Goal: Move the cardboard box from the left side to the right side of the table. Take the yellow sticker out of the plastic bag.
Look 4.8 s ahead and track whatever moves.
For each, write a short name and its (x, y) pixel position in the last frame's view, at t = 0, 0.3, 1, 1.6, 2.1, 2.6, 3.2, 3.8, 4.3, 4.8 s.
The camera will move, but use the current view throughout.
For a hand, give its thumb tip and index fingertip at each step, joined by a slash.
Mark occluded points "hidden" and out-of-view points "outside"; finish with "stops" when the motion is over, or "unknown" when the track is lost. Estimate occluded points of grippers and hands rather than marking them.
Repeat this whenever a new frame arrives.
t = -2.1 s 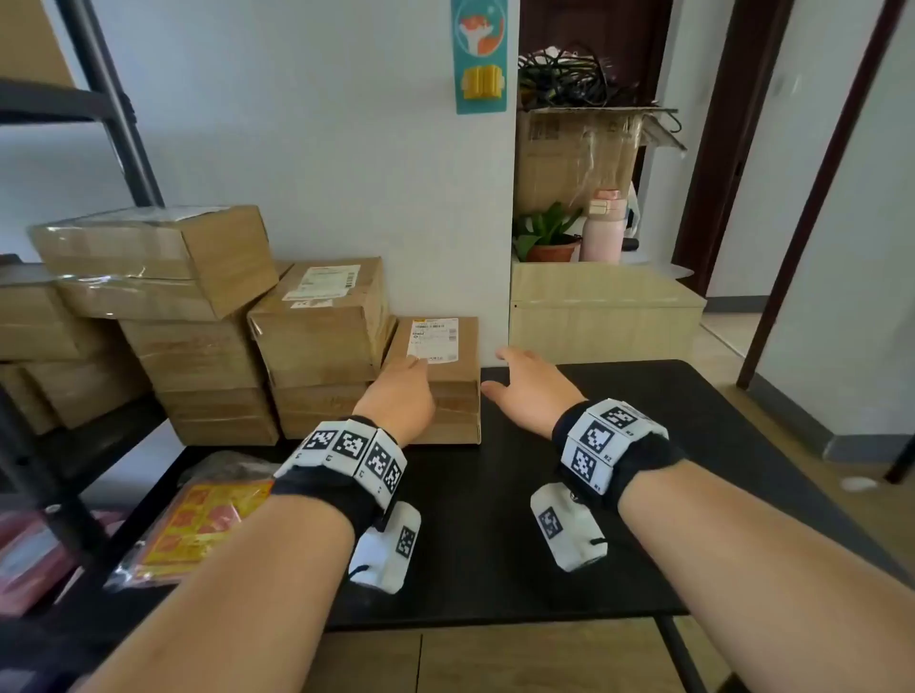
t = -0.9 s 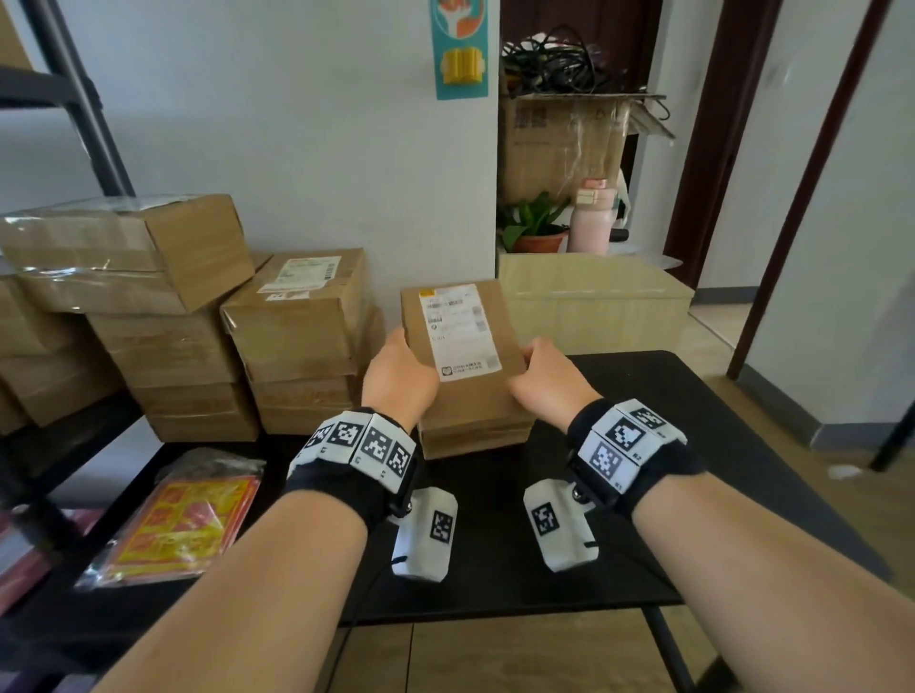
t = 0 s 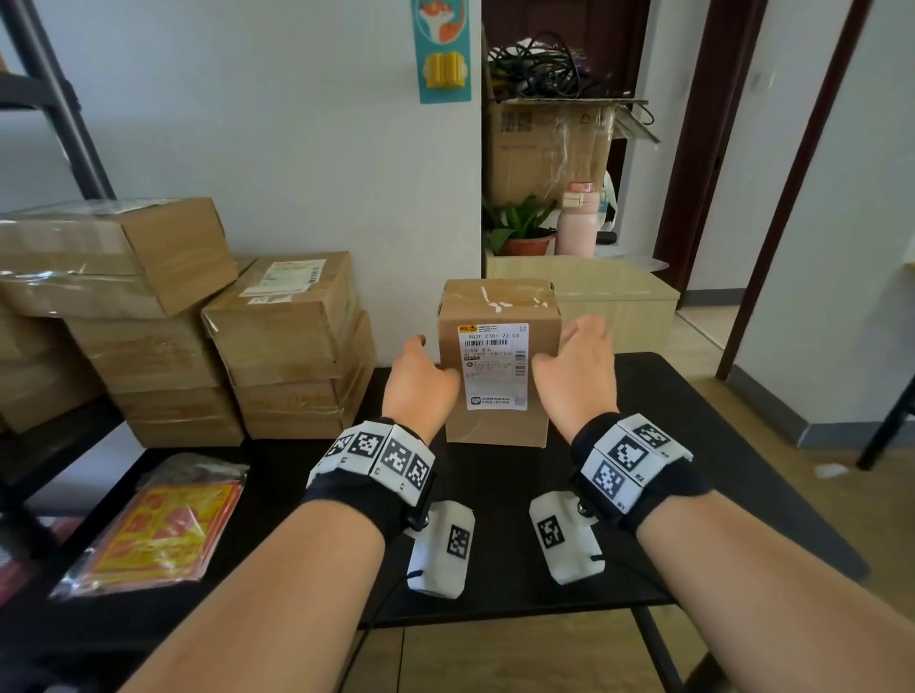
clear plastic bag of yellow stickers: (157, 527) (157, 527) (157, 527) (217, 534) (287, 506) (295, 449) (324, 395) (307, 464) (327, 504) (306, 493)
left hand: (450, 367)/(418, 330) (385, 362)/(361, 333) (180, 497)/(154, 501) (223, 527)/(201, 505) (291, 467)/(295, 461) (305, 410)/(252, 402) (300, 444)/(305, 427) (267, 505)/(280, 484) (290, 484)/(286, 507) (275, 493)/(238, 482)
right hand: (547, 357)/(562, 335) (497, 346)/(503, 332) (247, 480)/(266, 442) (254, 495)/(288, 446) (332, 474)/(354, 448) (363, 423)/(366, 425) (388, 366)/(391, 369) (401, 364)/(412, 347) (392, 444)/(423, 467) (385, 466)/(358, 450)

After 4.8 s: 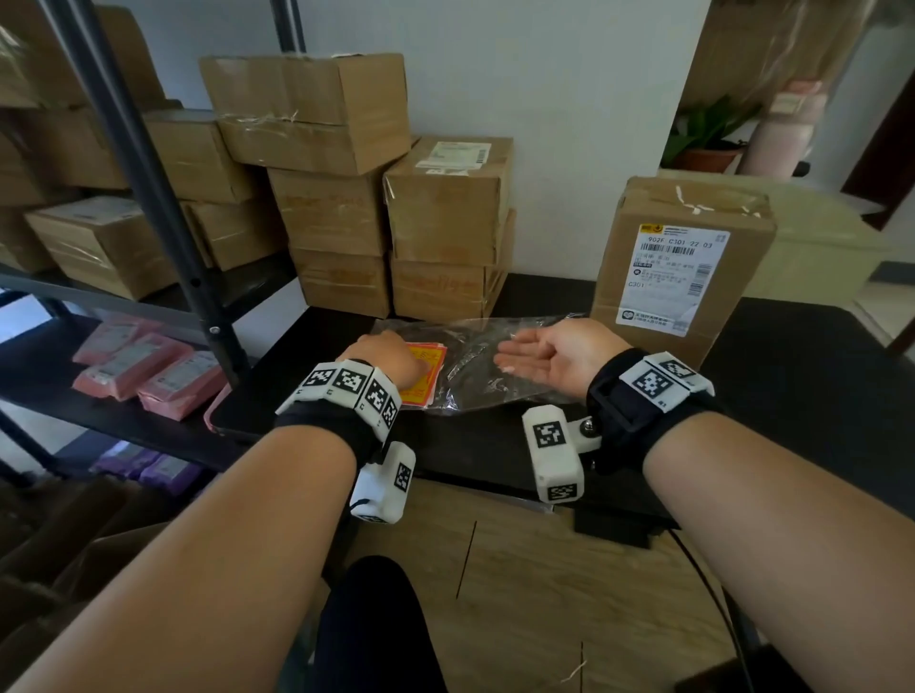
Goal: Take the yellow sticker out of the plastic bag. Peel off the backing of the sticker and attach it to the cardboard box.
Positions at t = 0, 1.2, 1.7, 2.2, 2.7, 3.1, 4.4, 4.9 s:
clear plastic bag of yellow stickers: (460, 364) (421, 359) (429, 358) (432, 361) (446, 351) (451, 347) (443, 357) (443, 357)
yellow fragile sticker: hidden (418, 369) (423, 368) (426, 366) (491, 338) (514, 321) (696, 276) (689, 317)
left hand: (422, 362)/(389, 347) (376, 364)/(387, 357) (381, 360)/(399, 357) (386, 358)/(406, 339) (453, 362)/(452, 358) (438, 375)/(435, 362) (630, 272)/(635, 268) (629, 299)/(628, 302)
right hand: (533, 358)/(507, 338) (442, 350)/(451, 354) (462, 345)/(463, 341) (461, 347)/(462, 350) (519, 302)/(521, 319) (540, 287)/(555, 305) (749, 310)/(746, 302) (745, 312)/(748, 287)

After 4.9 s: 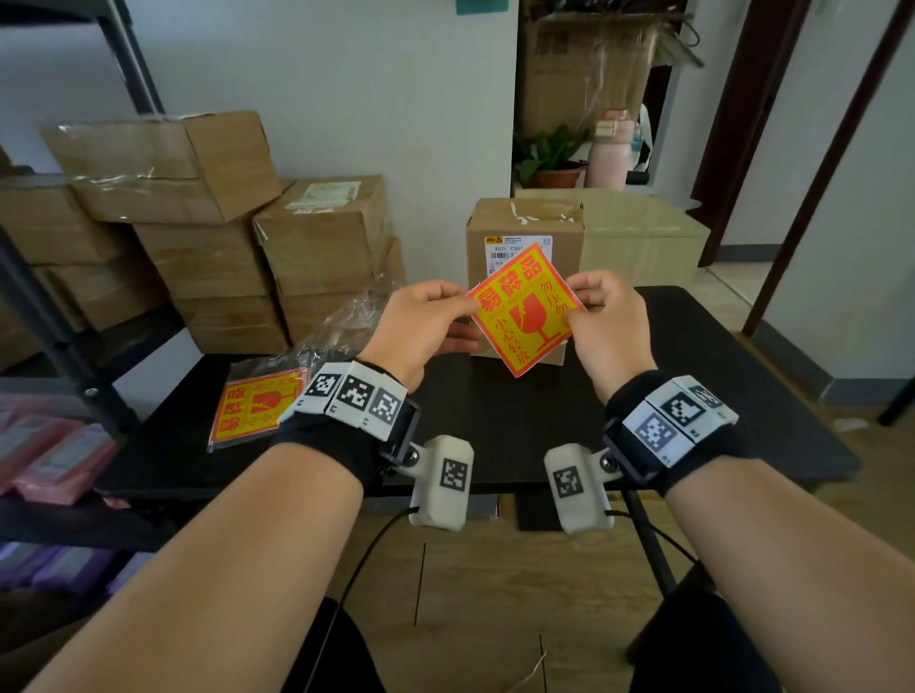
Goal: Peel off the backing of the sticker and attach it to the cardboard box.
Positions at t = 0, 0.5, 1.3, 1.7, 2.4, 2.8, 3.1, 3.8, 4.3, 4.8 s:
yellow fragile sticker: (526, 309) (514, 345) (486, 345) (499, 353) (561, 329) (560, 324) (550, 324) (524, 341) (475, 304) (478, 287)
white sticker backing paper: hidden hidden (486, 348) (495, 357) (484, 382) (494, 423) (494, 423) (494, 423) (492, 424) (516, 380)
left hand: (476, 301)/(478, 304) (486, 332)/(495, 334) (493, 332)/(498, 330) (488, 332)/(495, 333) (428, 374)/(428, 376) (438, 356)/(447, 357) (482, 326)/(493, 321) (489, 308)/(493, 313) (436, 301)/(439, 305) (442, 279)/(445, 300)
right hand: (571, 299)/(570, 278) (505, 333)/(502, 332) (498, 338)/(493, 330) (513, 328)/(503, 327) (608, 303)/(597, 304) (605, 295)/(597, 296) (585, 297)/(574, 301) (539, 285)/(531, 292) (526, 422)/(502, 396) (540, 383)/(542, 354)

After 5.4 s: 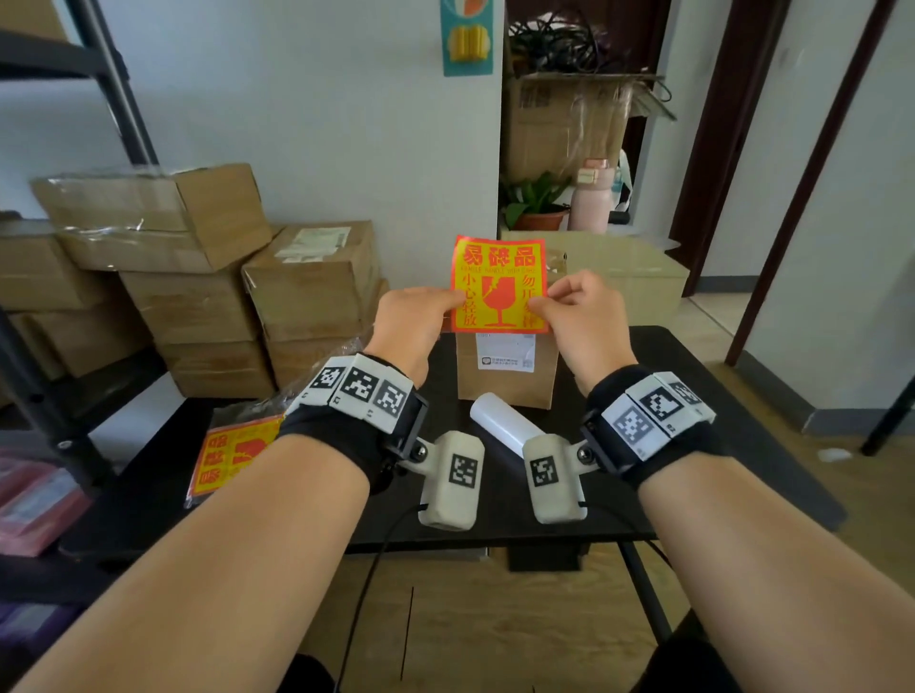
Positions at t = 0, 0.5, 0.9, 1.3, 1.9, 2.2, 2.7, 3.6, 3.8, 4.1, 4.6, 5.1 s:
yellow fragile sticker: (499, 284) (508, 233) (510, 242) (516, 243) (517, 251) (518, 253) (516, 256) (518, 265) stops
left hand: (463, 288)/(463, 293) (475, 228)/(460, 252) (485, 240)/(472, 257) (493, 240)/(472, 258) (495, 249)/(471, 265) (492, 255)/(483, 275) (483, 254)/(471, 229) (502, 260)/(501, 263) (510, 262)/(504, 259) (518, 254)/(507, 249) (536, 271)/(505, 244) (534, 274)/(507, 256)
right hand: (529, 296)/(545, 291) (539, 242)/(563, 229) (548, 243)/(556, 231) (548, 241)/(563, 229) (550, 250)/(565, 230) (549, 256)/(560, 232) (553, 261)/(556, 241) (528, 256)/(509, 252) (531, 249)/(508, 247) (538, 253)/(528, 246) (550, 257)/(544, 245) (551, 251)/(535, 242)

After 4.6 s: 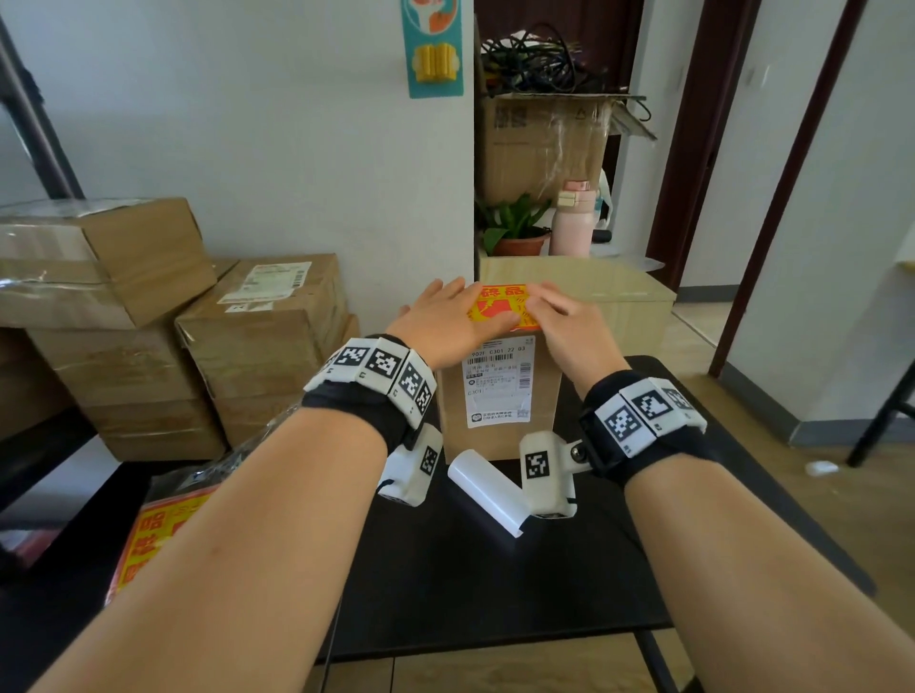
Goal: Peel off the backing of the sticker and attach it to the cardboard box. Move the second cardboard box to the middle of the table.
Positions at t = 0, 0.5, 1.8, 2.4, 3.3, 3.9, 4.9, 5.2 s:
cardboard box with yellow-marked shipping label: (500, 372) (500, 372) (500, 372) (500, 372) (603, 335) (651, 322) stops
yellow fragile sticker: (502, 307) (502, 308) (500, 305) (505, 306) (654, 266) stops
left hand: (518, 315)/(482, 282) (516, 319)/(485, 295) (496, 306)/(474, 299) (490, 307)/(490, 297) (590, 273)/(571, 303) (653, 292)/(631, 290) (376, 305)/(375, 295) (243, 290)/(258, 273)
right hand: (532, 298)/(525, 283) (534, 290)/(515, 278) (534, 309)/(530, 288) (538, 292)/(512, 291) (647, 287)/(643, 306) (687, 308)/(690, 300) (495, 308)/(501, 283) (363, 281)/(375, 293)

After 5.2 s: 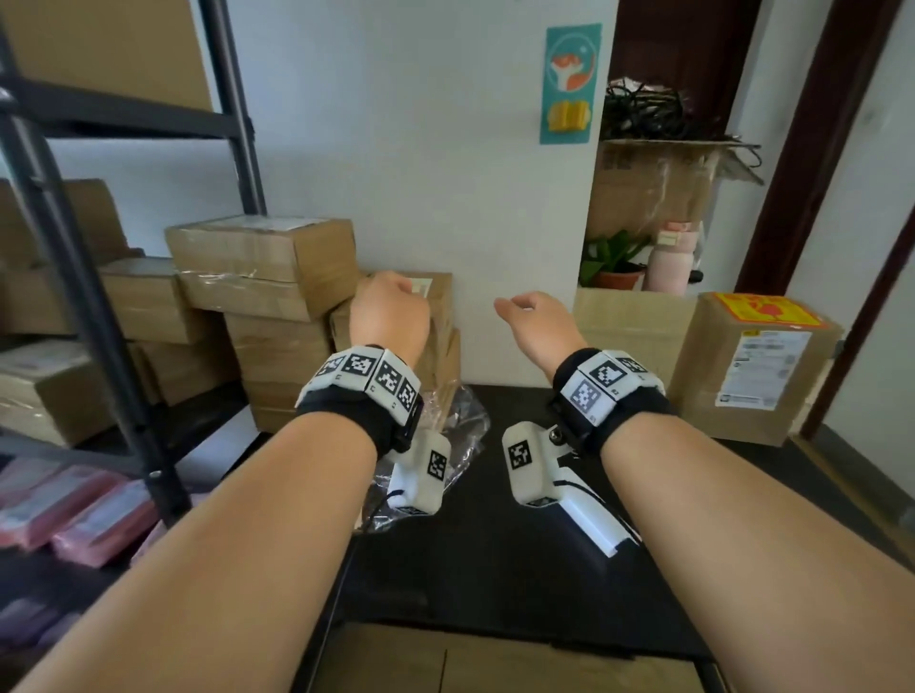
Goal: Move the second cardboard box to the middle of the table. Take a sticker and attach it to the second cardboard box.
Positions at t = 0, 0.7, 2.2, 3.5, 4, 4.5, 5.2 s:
clear plastic bag of yellow stickers: (436, 450) (436, 450) (436, 450) (436, 450) (389, 489) (358, 496) (364, 515)
white sticker backing paper: (595, 514) (595, 514) (595, 514) (543, 510) hidden hidden hidden
cardboard box with torn white label: (415, 317) (408, 329) (614, 389) (622, 387) stops
left hand: (401, 298)/(409, 284) (365, 315)/(357, 312) (598, 402)/(581, 408) (416, 426)/(422, 420) (344, 447)/(343, 446) (319, 479)/(316, 483) (320, 485)/(323, 503)
right hand: (497, 298)/(501, 310) (431, 308)/(427, 323) (641, 415)/(669, 416) (565, 494)/(558, 479) (464, 407)/(453, 411) (441, 450)/(441, 446) (412, 478)/(408, 488)

